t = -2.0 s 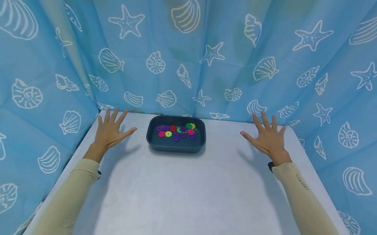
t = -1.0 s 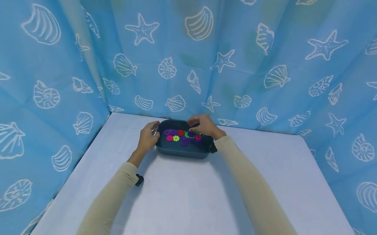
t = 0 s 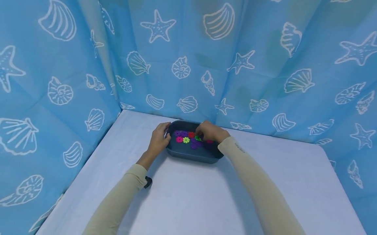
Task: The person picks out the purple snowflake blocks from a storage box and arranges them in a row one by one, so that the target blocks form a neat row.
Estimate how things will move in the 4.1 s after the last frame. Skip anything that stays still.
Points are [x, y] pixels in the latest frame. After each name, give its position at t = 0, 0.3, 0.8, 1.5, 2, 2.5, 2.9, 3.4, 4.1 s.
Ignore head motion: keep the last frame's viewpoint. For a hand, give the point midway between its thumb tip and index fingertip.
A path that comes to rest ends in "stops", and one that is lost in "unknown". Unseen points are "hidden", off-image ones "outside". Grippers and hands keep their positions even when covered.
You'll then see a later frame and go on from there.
purple snowflake block: hidden hidden hidden hidden hidden hidden [191, 137] [190, 131] [214, 121]
right hand: [201, 137] [201, 136] [202, 136] [200, 133] [195, 133] [195, 138] [192, 138] [192, 131] [214, 121]

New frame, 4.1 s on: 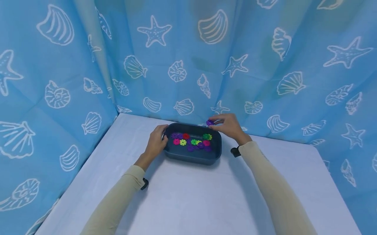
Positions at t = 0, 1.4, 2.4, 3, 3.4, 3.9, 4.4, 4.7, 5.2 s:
purple snowflake block: [210, 123] [228, 146] stops
right hand: [211, 123] [230, 146] [227, 146] [213, 125] [199, 132] [199, 140] stops

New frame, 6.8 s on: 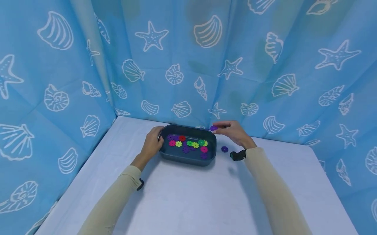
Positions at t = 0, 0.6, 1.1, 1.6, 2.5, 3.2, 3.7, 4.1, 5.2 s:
purple snowflake block: [213, 128] [233, 144] [234, 151] stops
right hand: [215, 128] [234, 142] [235, 149] [234, 150] [230, 141] [202, 143] [201, 150] [202, 154] [203, 158]

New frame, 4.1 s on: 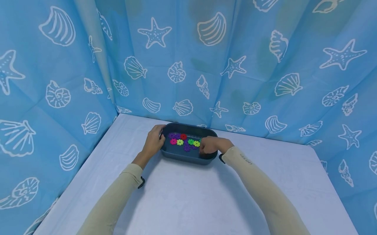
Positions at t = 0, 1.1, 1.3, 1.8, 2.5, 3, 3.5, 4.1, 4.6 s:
purple snowflake block: hidden hidden [205, 156] [202, 151] [209, 138] [228, 138] [243, 147] [242, 151] [242, 152]
right hand: [204, 153] [204, 156] [205, 154] [203, 146] [212, 134] [230, 135] [245, 143] [244, 147] [244, 149]

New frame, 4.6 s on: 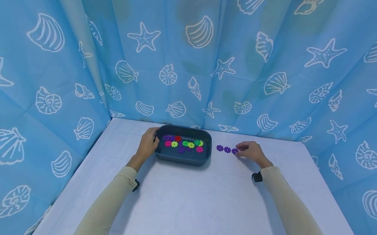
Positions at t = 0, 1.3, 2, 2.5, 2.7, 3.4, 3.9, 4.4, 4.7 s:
purple snowflake block: [181, 150] [181, 150] [181, 150] [180, 149] [180, 148] [179, 146] [185, 133] [210, 129] [228, 136]
right hand: [237, 148] [195, 128] [180, 144] [181, 148] [181, 149] [180, 146] [187, 133] [211, 130] [228, 136]

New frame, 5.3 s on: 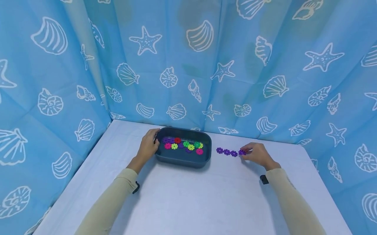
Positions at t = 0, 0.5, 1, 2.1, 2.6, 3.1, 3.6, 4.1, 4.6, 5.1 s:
purple snowflake block: [171, 140] [171, 140] [171, 140] [171, 140] [171, 140] [171, 142] [171, 142] [172, 139] [186, 130] [216, 129]
right hand: [241, 152] [241, 153] [241, 153] [185, 129] [175, 138] [174, 141] [173, 142] [173, 138] [186, 130] [215, 129]

